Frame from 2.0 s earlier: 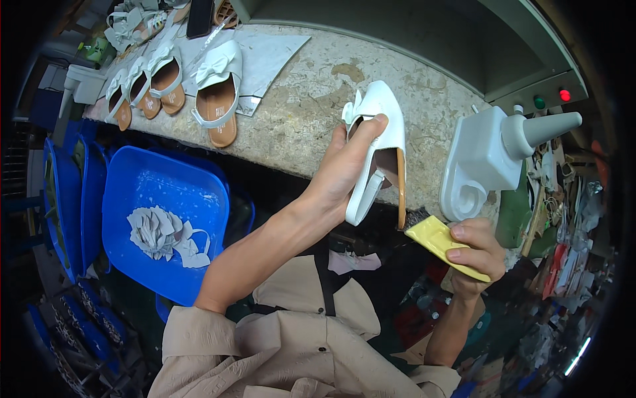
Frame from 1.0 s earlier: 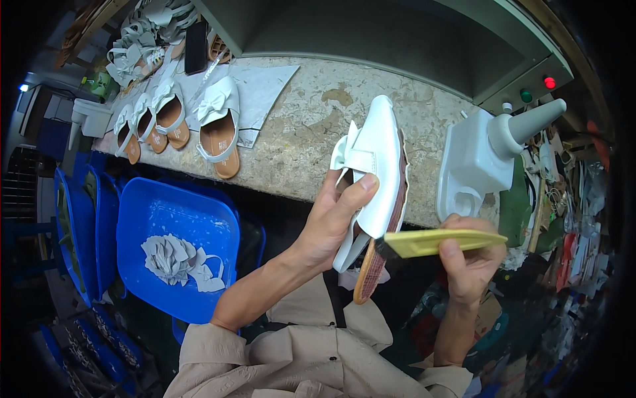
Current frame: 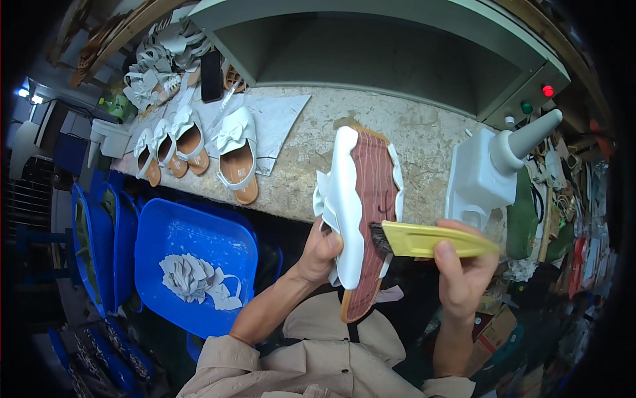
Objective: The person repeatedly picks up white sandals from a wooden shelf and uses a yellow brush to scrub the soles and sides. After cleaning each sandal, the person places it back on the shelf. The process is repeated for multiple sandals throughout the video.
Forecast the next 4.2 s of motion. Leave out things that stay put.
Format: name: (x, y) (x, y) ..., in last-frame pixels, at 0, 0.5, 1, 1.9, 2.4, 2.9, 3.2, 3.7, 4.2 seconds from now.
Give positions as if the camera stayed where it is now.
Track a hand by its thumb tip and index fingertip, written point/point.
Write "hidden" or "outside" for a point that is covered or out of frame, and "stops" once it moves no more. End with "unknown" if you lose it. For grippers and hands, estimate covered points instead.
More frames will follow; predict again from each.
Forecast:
yellow brush: (433, 240) (441, 206) (423, 225) (435, 218) (423, 226) (399, 236) (389, 246) (310, 238) (400, 167)
white sandal with bow: (361, 219) (359, 226) (356, 223) (354, 223) (350, 226) (339, 220) (331, 221) (293, 199) (123, 65)
left hand: (343, 235)/(361, 174) (344, 253)/(355, 184) (346, 253)/(351, 194) (345, 255)/(346, 198) (351, 274)/(335, 201) (341, 269)/(324, 200) (330, 268)/(312, 198) (292, 250)/(254, 182) (94, 87)/(103, 71)
right hand: (438, 247)/(441, 225) (438, 216)/(450, 192) (429, 239)/(433, 212) (431, 228)/(440, 209) (423, 227)/(433, 209) (399, 236)/(409, 214) (389, 246)/(395, 224) (320, 240)/(306, 225) (395, 178)/(402, 140)

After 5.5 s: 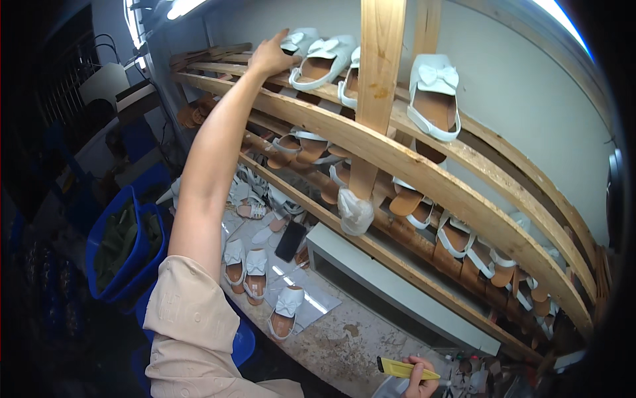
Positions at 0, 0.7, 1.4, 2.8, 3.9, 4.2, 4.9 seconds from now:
yellow brush: (406, 369) outside (379, 393) outside outside outside outside
white sandal with bow: (293, 48) (284, 58) hidden hidden hidden hidden hidden
white sandal with bow: (409, 191) (414, 203) (375, 357) (326, 381) (339, 391) (338, 390) (339, 383)
left hand: (298, 58)/(286, 30) (430, 189)/(420, 181) (345, 363)/(346, 364) (324, 375)/(337, 368) outside/(348, 391) outside/(347, 391) (331, 394)/(346, 384)
right hand: (416, 365)/(410, 360) (392, 391)/(392, 390) (389, 381)/(382, 381) outside outside outside outside

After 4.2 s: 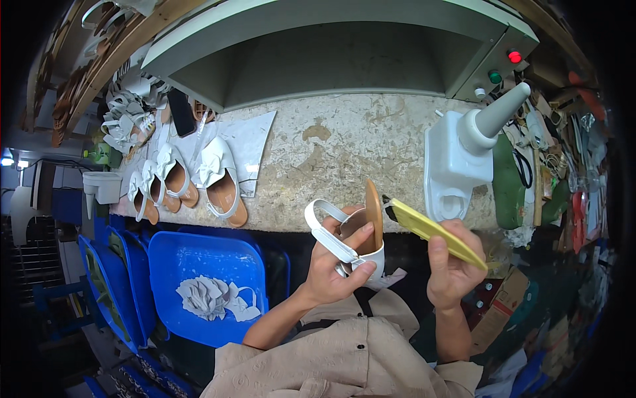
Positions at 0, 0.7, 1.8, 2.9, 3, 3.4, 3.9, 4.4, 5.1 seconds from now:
yellow brush: (434, 232) (414, 269) (446, 265) (444, 255) (444, 250) (428, 261) (432, 268) (423, 263) (398, 278)
white sandal with bow: (354, 234) (348, 221) (345, 245) (358, 253) (358, 253) (360, 256) (357, 258) (356, 252) (353, 243)
left hand: (370, 264)/(371, 225) (358, 250)/(363, 214) (355, 279)/(365, 244) (365, 273)/(374, 232) (364, 273)/(374, 232) (367, 271)/(374, 228) (360, 270)/(371, 228) (355, 261)/(366, 219) (340, 246)/(351, 210)
right hand: (429, 241)/(441, 227) (426, 277)/(424, 272) (445, 268)/(450, 264) (439, 261)/(455, 247) (443, 258)/(458, 244) (423, 267)/(439, 257) (427, 273)/(442, 264) (418, 270)/(432, 257) (391, 286)/(404, 278)

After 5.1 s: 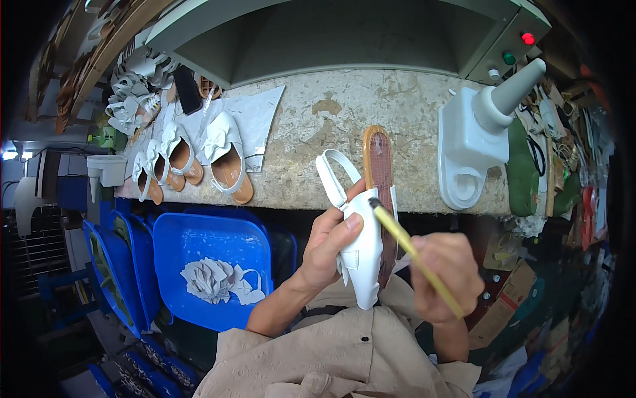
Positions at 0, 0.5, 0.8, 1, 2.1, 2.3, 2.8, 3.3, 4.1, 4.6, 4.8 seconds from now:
yellow brush: (415, 257) (501, 215) (485, 200) (488, 193) (416, 289) (410, 288) (415, 290) (423, 269) (428, 276) (456, 246) (434, 271)
white sandal with bow: (367, 219) (357, 218) (341, 213) (339, 211) (368, 206) (367, 205) (362, 203) (361, 200) stops
left hand: (353, 221)/(365, 184) (311, 203)/(353, 193) (303, 216)/(338, 195) (299, 217)/(343, 190) (364, 235)/(361, 192) (362, 229)/(358, 190) (356, 218)/(355, 188) (354, 201)/(358, 180) (363, 184)/(371, 176) (361, 184)/(371, 176) (356, 177)/(366, 167)
right hand: (407, 266)/(422, 256) (501, 219)/(505, 212) (487, 205)/(487, 194) (489, 196)/(488, 186) (414, 281)/(430, 277) (405, 290)/(419, 286) (408, 294)/(428, 287) (418, 276)/(434, 265) (427, 290)/(432, 285) (453, 254)/(462, 234) (414, 263)/(422, 251)

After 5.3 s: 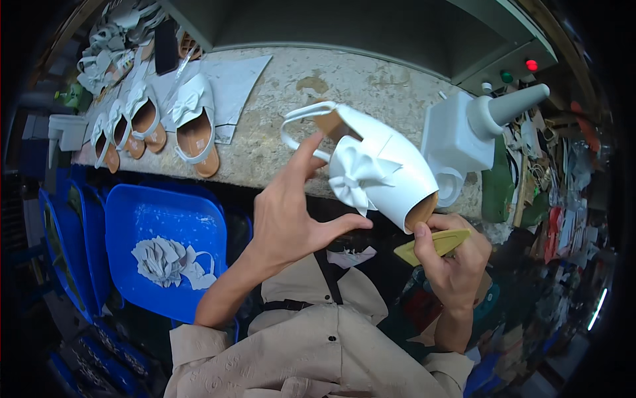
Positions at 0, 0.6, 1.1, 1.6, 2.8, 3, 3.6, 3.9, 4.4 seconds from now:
yellow brush: (431, 245) (498, 245) (460, 258) (468, 233) (459, 252) (451, 252) (459, 268) (463, 241) (431, 267)
white sandal with bow: (370, 167) (357, 207) (350, 200) (344, 201) (352, 227) stops
left hand: (363, 225)/(325, 142) (354, 234)/(385, 209) (350, 222)/(378, 216) (348, 230)/(375, 233) (354, 265)/(372, 213) (358, 265)/(373, 209) (354, 260)/(374, 202) (357, 260)/(371, 200) (370, 265)/(365, 190)
right hand: (419, 229)/(429, 226) (522, 261)/(507, 228) (455, 265)/(464, 257) (469, 235)/(469, 214) (462, 262)/(470, 244) (456, 266)/(463, 245) (461, 274)/(463, 266) (469, 249)/(472, 228) (424, 273)/(438, 263)

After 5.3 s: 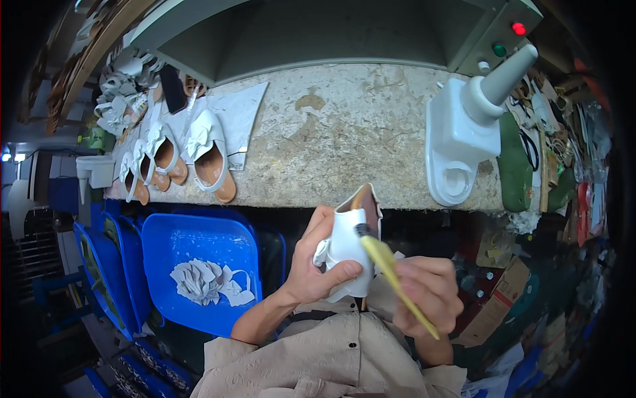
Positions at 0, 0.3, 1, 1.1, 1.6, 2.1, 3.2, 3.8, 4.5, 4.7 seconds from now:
yellow brush: (396, 279) (502, 205) (477, 180) (473, 189) (421, 217) (428, 231) (422, 202) (418, 269) (389, 284) (400, 264)
white sandal with bow: (351, 244) (331, 237) (336, 234) (341, 234) (358, 238) (360, 237) (355, 235) (355, 220) stops
left hand: (358, 266)/(352, 225) (294, 206)/(328, 195) (306, 225)/(338, 209) (323, 230)/(339, 205) (354, 252)/(353, 210) (355, 252)/(351, 207) (348, 253)/(348, 207) (339, 230)/(345, 198) (332, 222)/(346, 200) (331, 212)/(346, 196)
right hand: (387, 287)/(398, 280) (502, 205)/(504, 196) (478, 181)/(473, 173) (477, 186)/(472, 175) (418, 222)/(425, 208) (420, 234)/(432, 225) (428, 208)/(429, 188) (409, 268)/(421, 257) (385, 280)/(401, 274) (391, 268)/(407, 258)

